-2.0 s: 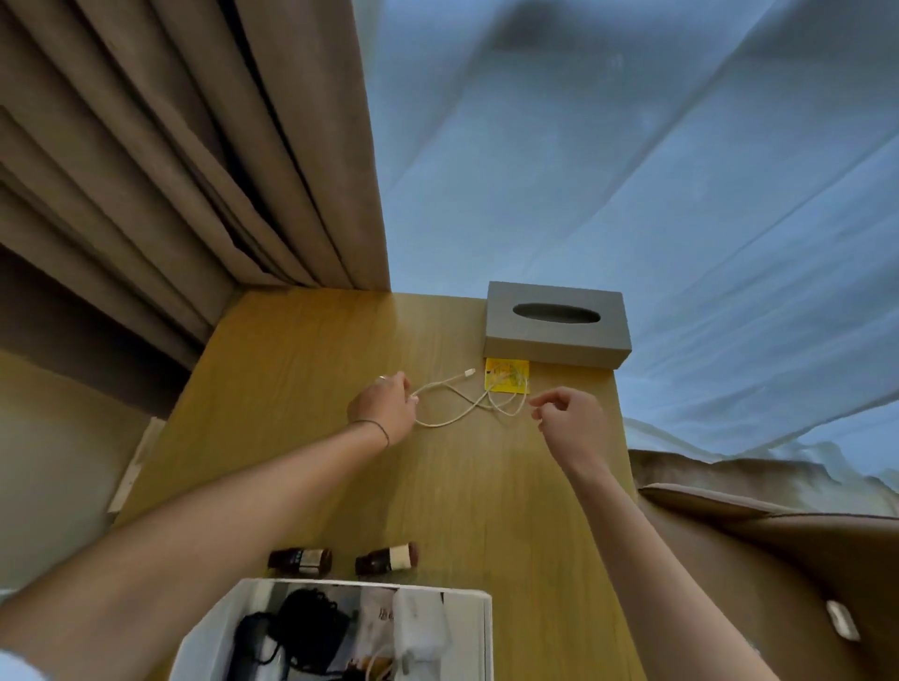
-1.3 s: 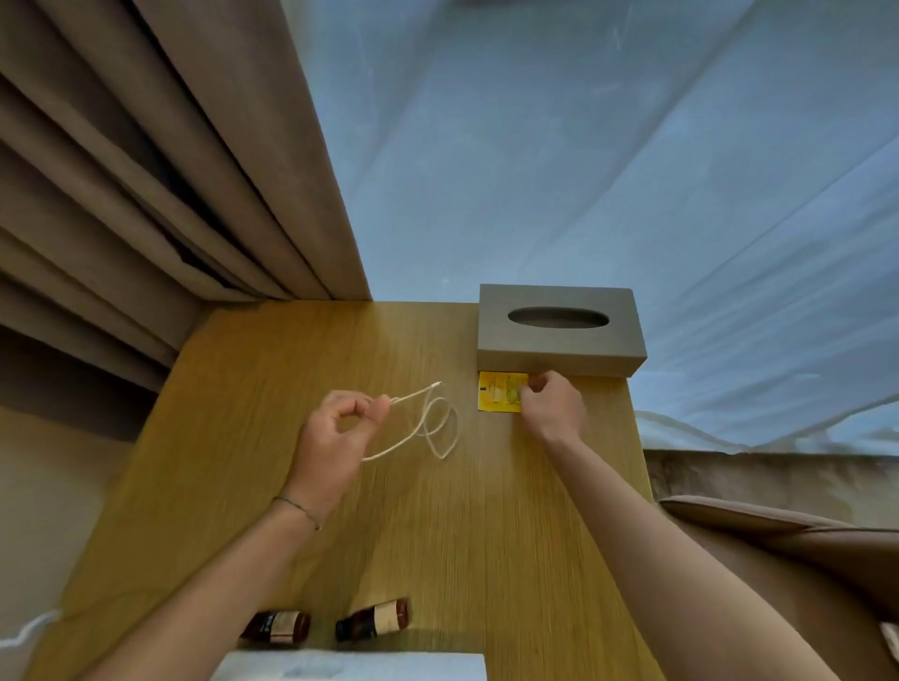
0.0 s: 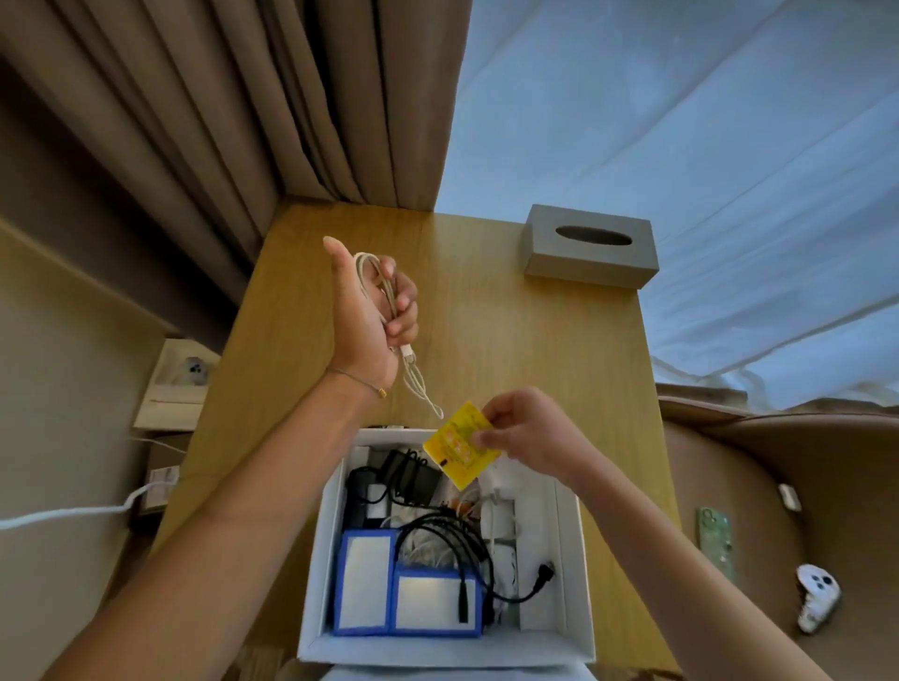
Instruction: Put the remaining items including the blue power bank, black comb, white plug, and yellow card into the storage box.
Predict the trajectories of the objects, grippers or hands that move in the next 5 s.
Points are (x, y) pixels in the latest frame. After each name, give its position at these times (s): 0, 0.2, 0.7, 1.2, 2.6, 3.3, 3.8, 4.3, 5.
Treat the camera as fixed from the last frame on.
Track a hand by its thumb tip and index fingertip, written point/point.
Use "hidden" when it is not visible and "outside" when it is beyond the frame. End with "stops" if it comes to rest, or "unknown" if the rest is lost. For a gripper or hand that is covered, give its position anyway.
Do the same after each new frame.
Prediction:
white charging cable: (395, 326) (393, 355) (383, 379) (454, 504) (431, 546) stops
yellow card packet: (462, 445) (442, 480) (455, 484) (468, 488) stops
small brown bottle with tan label: (460, 433) (460, 433) (460, 433) (460, 433) (460, 433) (448, 402) (448, 373) (406, 455) (373, 514)
small brown bottle with dark and tan label: (384, 435) (384, 435) (384, 435) (384, 435) (384, 435) (384, 435) (390, 424) (357, 372) (355, 457)
left hand: (329, 240)/(396, 280) (332, 257)/(387, 303) (285, 270)/(361, 324) (468, 527)/(443, 521) (380, 387)/(389, 393) (397, 423)/(404, 412) (399, 428)/(416, 411) (368, 358)/(379, 338) (372, 462)/(367, 442)
right hand: (474, 438)/(478, 440) (447, 473)/(450, 483) (403, 484)/(390, 447) (479, 542)/(465, 510) (460, 416)/(449, 406) (454, 416)/(461, 408) (445, 390)/(444, 374) (397, 466)/(398, 453) (391, 474)/(408, 503)

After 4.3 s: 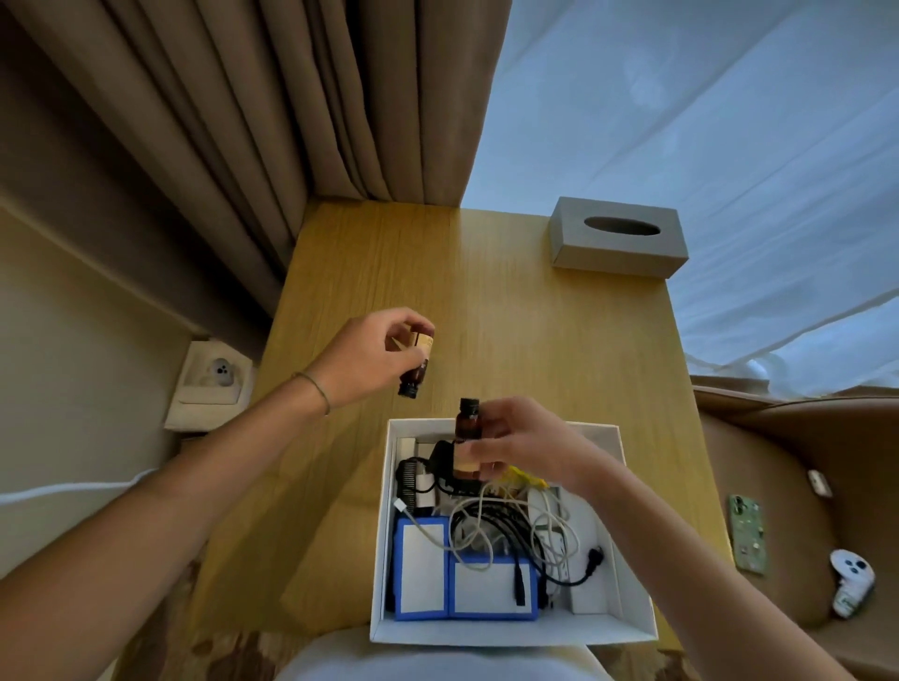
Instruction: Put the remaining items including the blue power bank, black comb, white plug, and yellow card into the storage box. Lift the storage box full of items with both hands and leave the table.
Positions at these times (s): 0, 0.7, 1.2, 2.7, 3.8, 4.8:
yellow card packet: (527, 477) (523, 476) (520, 474) outside stops
small brown bottle with tan label: (468, 441) outside stops
small brown bottle with dark and tan label: (416, 362) (422, 447) (493, 502) outside stops
white storage box: (508, 532) (508, 532) (508, 532) (570, 492) outside hidden
left hand: (425, 348)/(434, 329) (435, 448)/(430, 429) (508, 510)/(501, 484) (459, 429)/(475, 401) outside unknown
right hand: (460, 451)/(457, 439) (446, 462)/(465, 489) (557, 485)/(551, 501) (703, 537)/(702, 541) unknown

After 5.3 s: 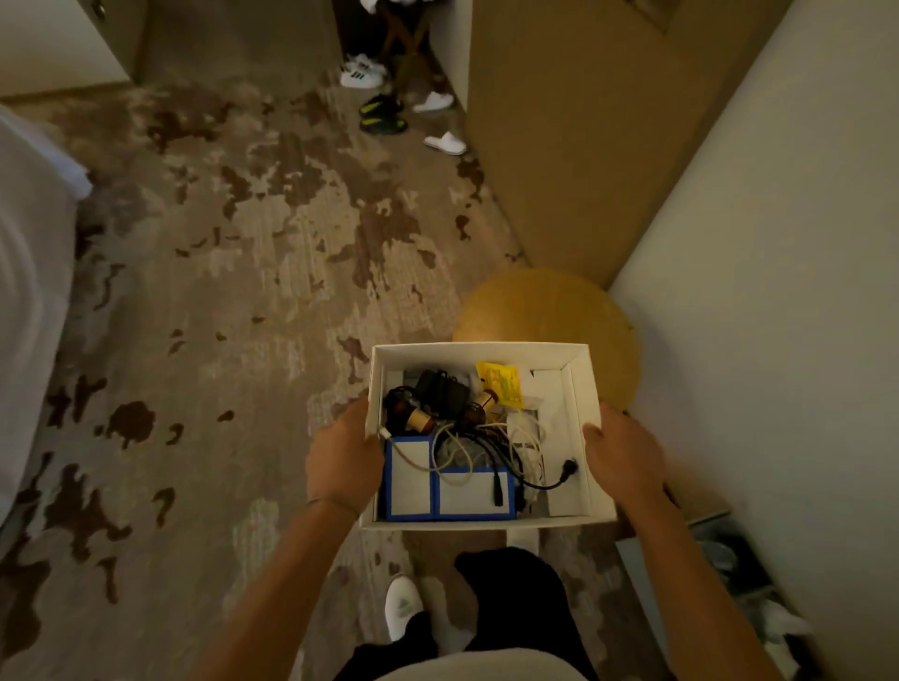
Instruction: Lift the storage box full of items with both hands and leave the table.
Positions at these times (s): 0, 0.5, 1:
white storage box: (486, 435) (542, 339) (556, 327)
left hand: (368, 428)/(377, 405) (466, 339)/(469, 324) (495, 327)/(489, 315)
right hand: (589, 421)/(588, 422) (612, 329)/(610, 328) (613, 319)/(612, 320)

